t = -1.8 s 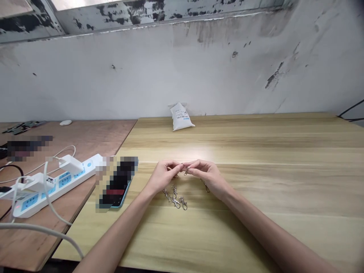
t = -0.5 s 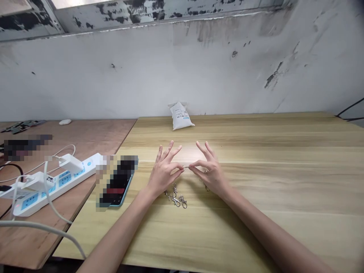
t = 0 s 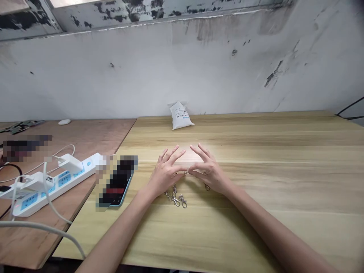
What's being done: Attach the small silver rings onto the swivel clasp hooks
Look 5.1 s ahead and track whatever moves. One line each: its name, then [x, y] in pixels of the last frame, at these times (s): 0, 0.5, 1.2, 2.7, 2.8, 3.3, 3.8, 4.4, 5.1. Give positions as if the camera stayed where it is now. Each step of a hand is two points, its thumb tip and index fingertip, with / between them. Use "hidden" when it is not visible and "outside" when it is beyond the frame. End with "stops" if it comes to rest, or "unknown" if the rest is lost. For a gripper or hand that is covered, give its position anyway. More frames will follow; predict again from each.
silver swivel clasp: [187, 171] [187, 170] [187, 167] [187, 176] [182, 184] stops
silver swivel clasp: hidden hidden hidden hidden hidden hidden hidden [195, 169] [202, 163]
left hand: [184, 172]/[188, 170] [181, 168]/[181, 170] [182, 168]/[183, 169] [178, 169]/[179, 169] [177, 173]/[178, 171] [180, 175]/[181, 173] [181, 172]/[178, 173] [182, 171]/[180, 173] [191, 154]/[190, 157]
right hand: [191, 171]/[189, 173] [191, 171]/[192, 171] [193, 166]/[191, 169] [190, 176]/[191, 179] [189, 180]/[189, 182] [210, 169]/[208, 171] [208, 172]/[207, 175] [197, 170]/[194, 171] [204, 164]/[200, 164]

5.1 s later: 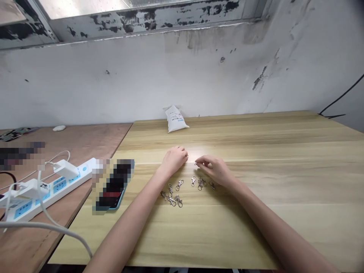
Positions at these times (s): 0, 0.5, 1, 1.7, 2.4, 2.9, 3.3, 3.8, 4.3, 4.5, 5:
silver swivel clasp: [197, 164] [196, 164] [196, 164] [193, 166] [185, 170] [184, 170] [184, 169] [183, 171] [182, 171] [182, 170] [183, 167]
small silver ring: hidden hidden hidden [173, 160] [180, 169] [181, 171] [181, 170] [181, 171] [180, 171] [180, 171] [180, 166]
left hand: [186, 156]/[185, 159] [191, 154]/[191, 157] [188, 155]/[189, 157] [172, 161]/[173, 159] [178, 169]/[179, 170] [179, 171]/[179, 172] [180, 171]/[180, 172] [179, 171]/[180, 173] [179, 171]/[180, 173] [180, 171]/[180, 173] [179, 165]/[179, 167]
right hand: [198, 164]/[195, 165] [198, 164]/[195, 166] [199, 164]/[196, 166] [193, 166]/[191, 167] [189, 169]/[188, 171] [189, 168]/[187, 169] [190, 168]/[187, 169] [190, 169]/[187, 171] [189, 173]/[182, 173] [190, 171]/[184, 171] [189, 168]/[186, 169]

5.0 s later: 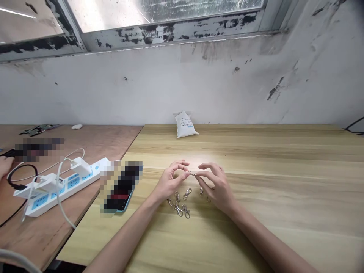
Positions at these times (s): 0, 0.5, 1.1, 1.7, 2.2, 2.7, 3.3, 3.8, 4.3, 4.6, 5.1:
silver swivel clasp: [193, 174] [194, 179] [192, 181] [193, 178] [193, 176] [186, 195] hidden hidden hidden hidden hidden
silver swivel clasp: [201, 192] [201, 192] [201, 192] [201, 192] [201, 192] [199, 189] [197, 187] [198, 187] [196, 187] [197, 184] [197, 172]
small silver ring: [190, 173] [191, 178] [189, 180] [191, 176] [191, 178] hidden hidden hidden hidden hidden hidden
left hand: [189, 173]/[189, 174] [189, 178]/[191, 180] [187, 179]/[187, 182] [190, 177]/[191, 179] [190, 176]/[190, 179] [175, 184]/[177, 180] [180, 181]/[180, 185] [180, 179]/[183, 182] [182, 176]/[184, 177] stops
right hand: [199, 176]/[196, 177] [199, 177]/[196, 178] [198, 180]/[195, 182] [196, 180]/[193, 179] [199, 175]/[196, 176] [191, 191]/[187, 192] [199, 186]/[198, 189] [202, 183]/[200, 188] [203, 186]/[198, 188] [201, 182]/[201, 185] [199, 174]/[201, 178]

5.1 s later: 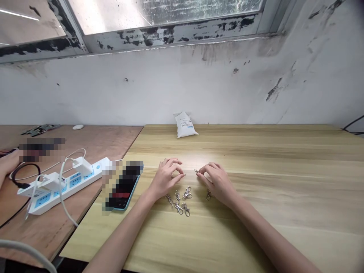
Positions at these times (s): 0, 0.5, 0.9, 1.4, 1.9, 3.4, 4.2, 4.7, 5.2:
silver swivel clasp: [197, 171] [192, 176] [191, 178] [187, 176] [190, 183] hidden hidden [187, 185] hidden
small silver ring: [185, 174] [187, 175] [188, 177] [186, 172] [190, 178] hidden hidden [186, 182] hidden
left hand: [183, 174]/[182, 175] [185, 175]/[185, 176] [186, 177]/[186, 178] [185, 172]/[184, 174] [190, 179]/[191, 179] [191, 185]/[192, 185] [191, 191]/[188, 191] [185, 185]/[183, 185] [171, 176]/[172, 177]
right hand: [199, 174]/[201, 177] [196, 177]/[196, 178] [196, 178]/[196, 180] [191, 183]/[193, 183] [192, 182]/[188, 184] [194, 182]/[193, 186] [191, 189]/[191, 193] [199, 186]/[198, 188] [209, 192]/[208, 194]

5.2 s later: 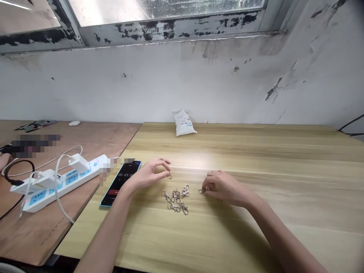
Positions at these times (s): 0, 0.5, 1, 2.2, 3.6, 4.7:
silver swivel clasp: [202, 190] [200, 193] [199, 190] [205, 189] [199, 180] [187, 181]
small silver ring: hidden hidden [174, 175] [178, 174] [182, 179] [185, 180]
left hand: [169, 174]/[170, 175] [172, 177]/[173, 178] [174, 175]/[174, 178] [177, 173]/[179, 175] [180, 178]/[180, 179] [190, 181]/[188, 181]
right hand: [206, 191]/[206, 193] [209, 194]/[208, 195] [209, 192]/[206, 193] [211, 186]/[209, 189] [203, 180]/[200, 182] [187, 184]/[184, 183]

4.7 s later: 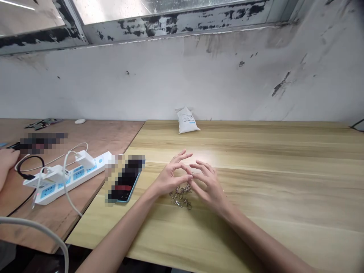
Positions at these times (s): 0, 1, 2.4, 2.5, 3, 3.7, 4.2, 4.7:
silver swivel clasp: hidden hidden [222, 193] [222, 193] [224, 186] hidden hidden [205, 176]
left hand: [193, 177]/[192, 178] [192, 176]/[193, 173] [174, 171]/[174, 172] [174, 170]/[174, 172] [174, 172]/[172, 169] [173, 169]/[172, 170] [172, 165]/[173, 166] [170, 166]/[171, 168]
right hand: [190, 180]/[187, 179] [193, 178]/[187, 178] [218, 178]/[222, 184] [221, 187]/[225, 189] [229, 192]/[225, 194] [228, 192]/[226, 193] [219, 180]/[222, 184] [206, 176]/[208, 181]

